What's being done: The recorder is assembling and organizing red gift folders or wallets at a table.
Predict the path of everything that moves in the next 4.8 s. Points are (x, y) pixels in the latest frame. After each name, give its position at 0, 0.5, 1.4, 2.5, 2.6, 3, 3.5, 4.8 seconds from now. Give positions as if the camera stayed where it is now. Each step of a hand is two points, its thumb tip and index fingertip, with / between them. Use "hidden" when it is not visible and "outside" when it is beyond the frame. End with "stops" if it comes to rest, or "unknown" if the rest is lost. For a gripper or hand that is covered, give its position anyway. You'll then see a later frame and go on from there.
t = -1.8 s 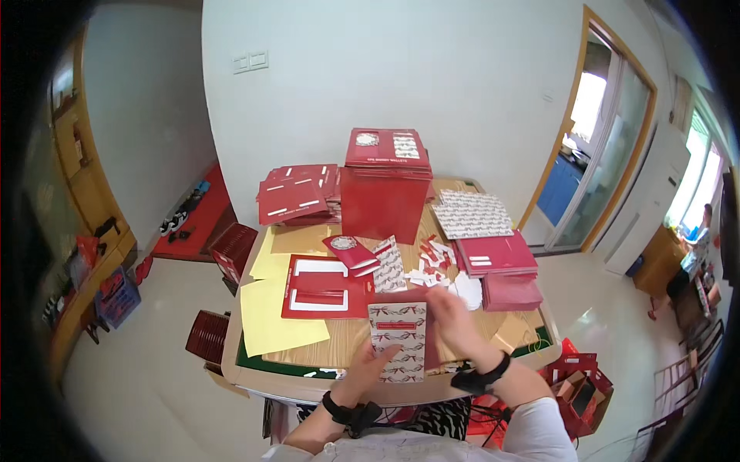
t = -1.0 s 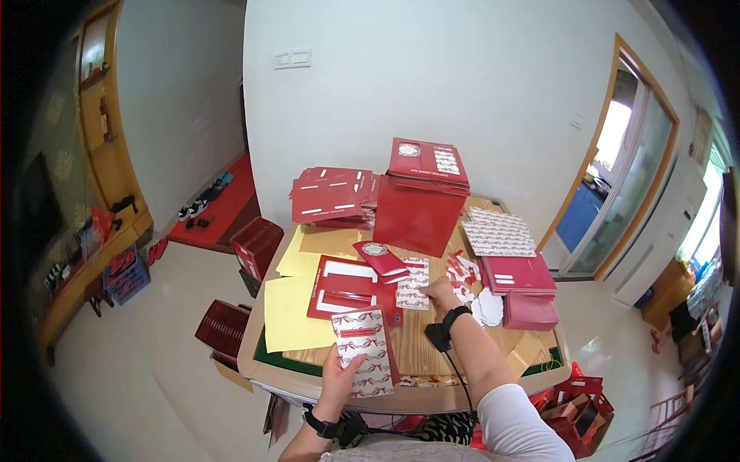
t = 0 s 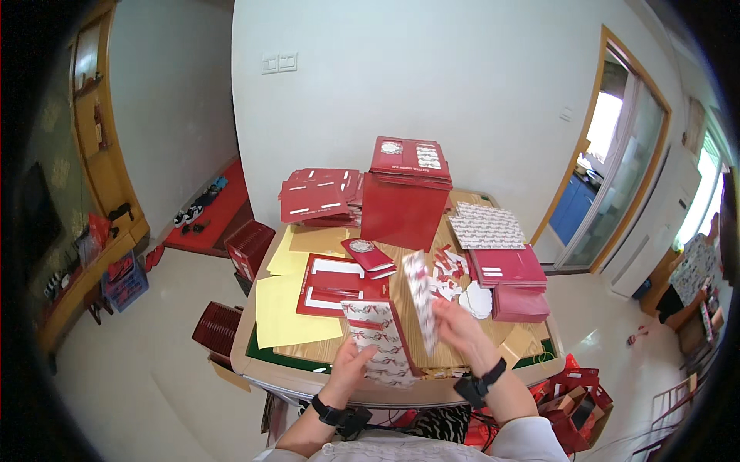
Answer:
stack of bow-patterned cards and red envelopes: (379, 342) (418, 338) (409, 351) (411, 367) (411, 367) (414, 368) (452, 360) (471, 363)
red windowed packaging folder: (339, 288) (339, 288) (339, 288) (339, 288) (339, 288) (339, 288) (343, 289) (381, 359)
left hand: (371, 343)/(371, 328) (408, 347)/(381, 311) (425, 353)/(419, 340) (383, 363)/(387, 358) (384, 365)/(388, 360) (386, 366)/(387, 360) (324, 302)/(316, 287) (364, 371)/(368, 347)
right hand: (431, 303)/(422, 300) (428, 350)/(435, 323) (435, 350)/(423, 328) (436, 358)/(432, 348) (437, 359)/(432, 349) (437, 362)/(435, 349) (476, 360)/(476, 343) (490, 361)/(492, 347)

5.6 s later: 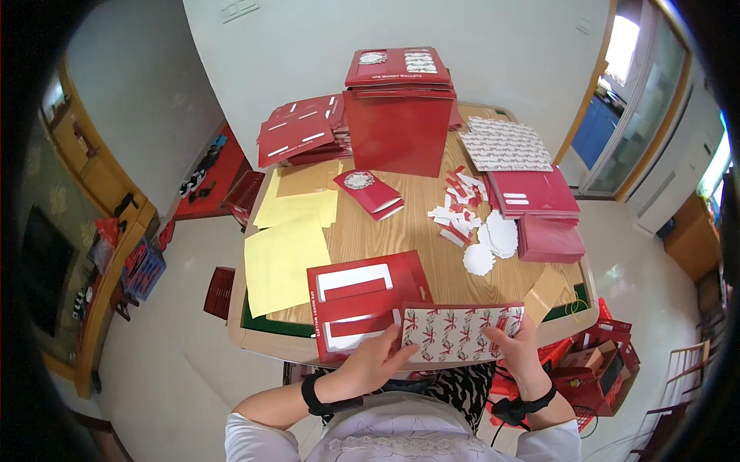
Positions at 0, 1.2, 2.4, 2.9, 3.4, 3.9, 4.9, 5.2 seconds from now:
stack of bow-patterned cards and red envelopes: (459, 334) (490, 282) (501, 306) (483, 315) (498, 293) (473, 308) stops
red windowed packaging folder: (368, 304) (368, 304) (368, 304) (368, 304) (374, 305) (380, 301) (385, 309) (400, 306)
left hand: (411, 347)/(404, 317) (458, 308)/(461, 270) (465, 308)/(468, 290) (450, 315)/(460, 312) (370, 316)/(369, 289) (367, 311)/(373, 287) (381, 291)/(381, 273) (394, 318)/(390, 292)
right hand: (483, 329)/(493, 310) (474, 305)/(477, 279) (526, 307)/(528, 288) (507, 320)/(513, 299) (524, 294)/(526, 281) (490, 299)/(488, 289) (487, 296)/(482, 283) (486, 298)/(482, 282)

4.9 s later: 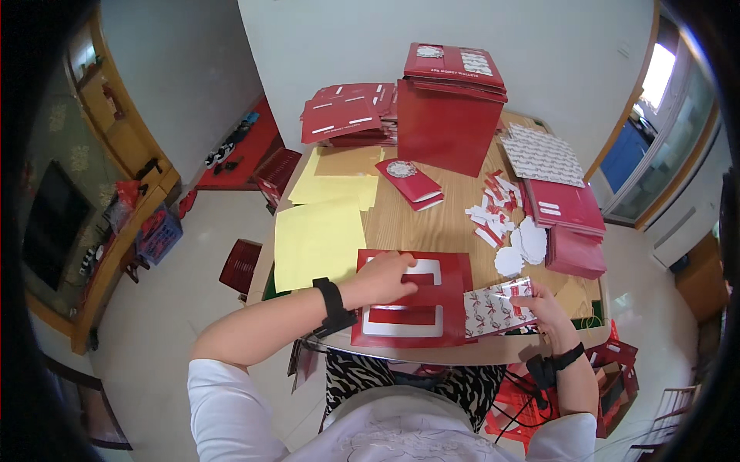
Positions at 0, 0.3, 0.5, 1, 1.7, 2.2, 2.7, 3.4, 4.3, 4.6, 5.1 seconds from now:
stack of bow-patterned cards and red envelopes: (497, 307) (497, 308) (498, 308) (498, 310) (495, 313) (490, 313) (488, 312) (482, 312) (482, 313) (482, 312) (512, 292)
red windowed packaging folder: (414, 299) (428, 298) (429, 298) (435, 301) (431, 300) (433, 300) (432, 299) (424, 295) stops
left hand: (413, 280)/(414, 263) (420, 310)/(420, 283) (412, 308)/(412, 286) (416, 305)/(417, 286) (412, 299)/(426, 281) (413, 299)/(424, 280) (411, 306)/(419, 282) (408, 301)/(413, 278) (407, 301)/(410, 279) (407, 301)/(411, 281) (418, 298)/(423, 269)
right hand: (511, 300)/(508, 286) (510, 301)/(508, 286) (512, 301)/(510, 287) (507, 301)/(503, 288) (505, 304)/(502, 294) (501, 305)/(497, 299) (500, 304)/(496, 298) (498, 308)/(495, 299) (497, 307)/(492, 301) (495, 306)/(491, 300) (536, 291)/(534, 281)

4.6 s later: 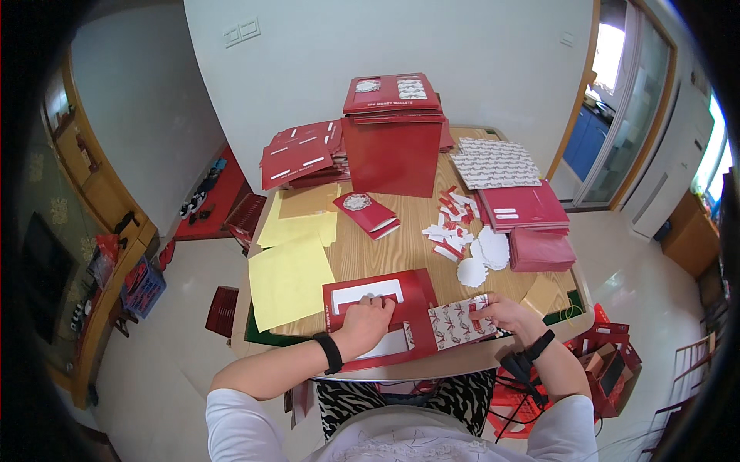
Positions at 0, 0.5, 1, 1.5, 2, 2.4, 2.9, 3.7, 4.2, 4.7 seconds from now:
stack of bow-patterned cards and red envelopes: (457, 323) (481, 299) (458, 317) (448, 330) (442, 330) (443, 332) (478, 295) (460, 316) (437, 321) (418, 333)
red windowed packaging folder: (397, 315) (390, 311) (372, 309) (372, 309) (372, 309) (372, 309) (380, 315) (392, 317) (398, 294) (385, 294)
left hand: (380, 324)/(380, 305) (387, 320)/(387, 292) (408, 327)/(407, 311) (405, 343)/(417, 339) (403, 343)/(414, 332) (403, 345)/(414, 334) (368, 333)/(367, 304) (376, 319)/(384, 299) (356, 315)/(346, 275) (357, 339)/(352, 309)
right hand: (468, 315)/(463, 311) (504, 294)/(501, 285) (486, 312)/(489, 294) (478, 322)/(484, 304) (467, 330)/(464, 312) (472, 334)/(466, 317) (499, 292)/(498, 284) (471, 306)/(468, 299) (477, 311)/(474, 300) (461, 317)/(455, 306)

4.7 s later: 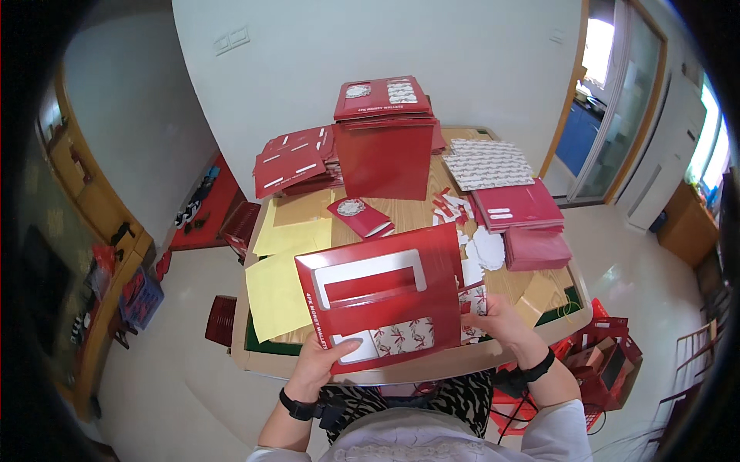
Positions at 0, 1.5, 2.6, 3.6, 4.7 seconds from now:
stack of bow-patterned cards and red envelopes: (416, 336) (389, 365) (393, 368) hidden hidden
red windowed packaging folder: (382, 299) (397, 319) (400, 317) (369, 366) (379, 338)
left hand: (356, 344)/(349, 315) (312, 342)/(332, 322) (328, 350)/(339, 326) (355, 353)/(369, 330) (350, 380)/(344, 352)
right hand: (459, 318)/(453, 308) (454, 349)/(433, 334) (457, 351)/(443, 338) (445, 381)/(429, 366) (433, 363)/(425, 346)

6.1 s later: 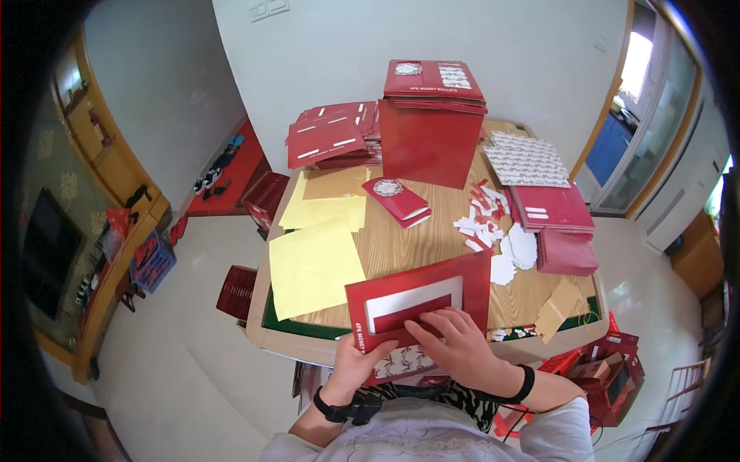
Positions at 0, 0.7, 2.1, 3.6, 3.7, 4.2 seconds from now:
stack of bow-patterned cards and red envelopes: (405, 362) (370, 328) (322, 298) stops
red windowed packaging folder: (419, 313) (361, 289) (325, 275) stops
left hand: (393, 343)/(391, 328) (336, 310)/(327, 298) (373, 330)/(371, 312) (374, 330)/(376, 320) stops
right hand: (426, 350)/(411, 323) (439, 343)/(435, 304) (618, 298)/(619, 291) (631, 384)/(622, 374) stops

